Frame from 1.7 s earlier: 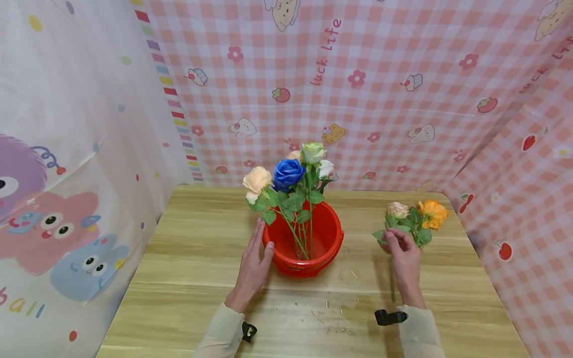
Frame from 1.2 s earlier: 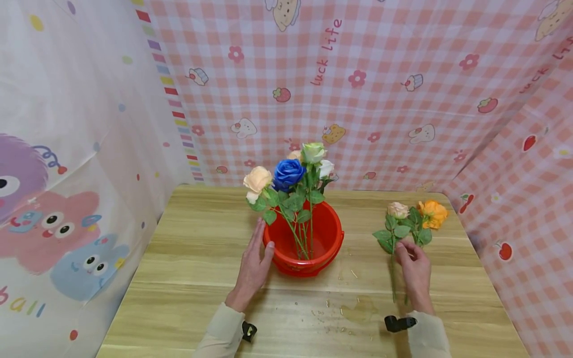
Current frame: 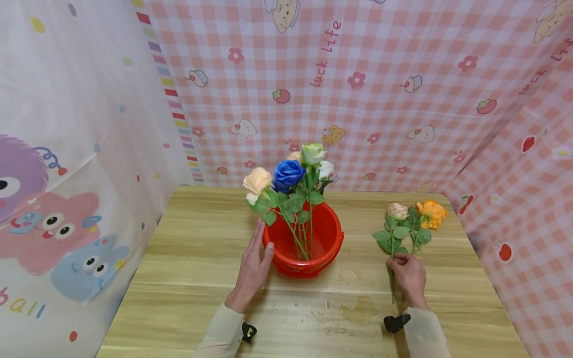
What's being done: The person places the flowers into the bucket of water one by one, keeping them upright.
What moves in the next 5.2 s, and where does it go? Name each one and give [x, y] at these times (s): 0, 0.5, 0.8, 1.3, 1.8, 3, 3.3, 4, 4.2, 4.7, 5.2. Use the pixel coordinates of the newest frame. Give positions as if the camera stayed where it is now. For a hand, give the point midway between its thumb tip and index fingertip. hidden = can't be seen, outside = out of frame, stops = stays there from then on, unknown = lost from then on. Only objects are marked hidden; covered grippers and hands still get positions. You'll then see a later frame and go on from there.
peach rose with leafy stem: [392, 235] [394, 235] [392, 232] [396, 223] [398, 213] [390, 198] [384, 195] [363, 190] [356, 188] [329, 195] [303, 204]
right hand: [385, 255] [385, 256] [385, 255] [385, 249] [384, 240] [370, 227] [365, 224] [347, 219] [341, 217] [324, 221] [310, 229]

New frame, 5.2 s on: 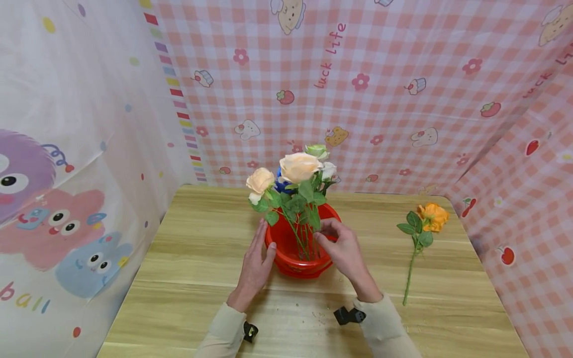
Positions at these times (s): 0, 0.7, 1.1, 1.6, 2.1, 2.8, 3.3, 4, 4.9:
peach rose with leafy stem: [306, 204] [287, 210] [282, 212] [282, 213] [279, 219] stops
right hand: [312, 229] [299, 232] [295, 232] [295, 235] [290, 236] [318, 223] [358, 220] [398, 227] [413, 244]

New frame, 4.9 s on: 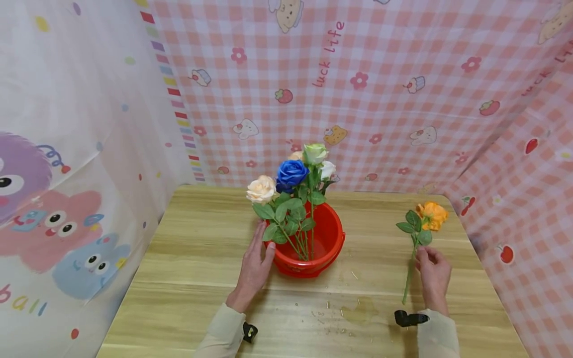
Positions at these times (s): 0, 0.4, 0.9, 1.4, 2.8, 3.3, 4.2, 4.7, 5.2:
orange rose with leafy stem: [418, 234] [418, 234] [418, 234] [419, 235] [426, 193] [422, 182] [393, 171] [373, 166] [336, 181]
right hand: [412, 243] [407, 252] [404, 255] [404, 257] [401, 229] [391, 221] [361, 212] [344, 210] [323, 220]

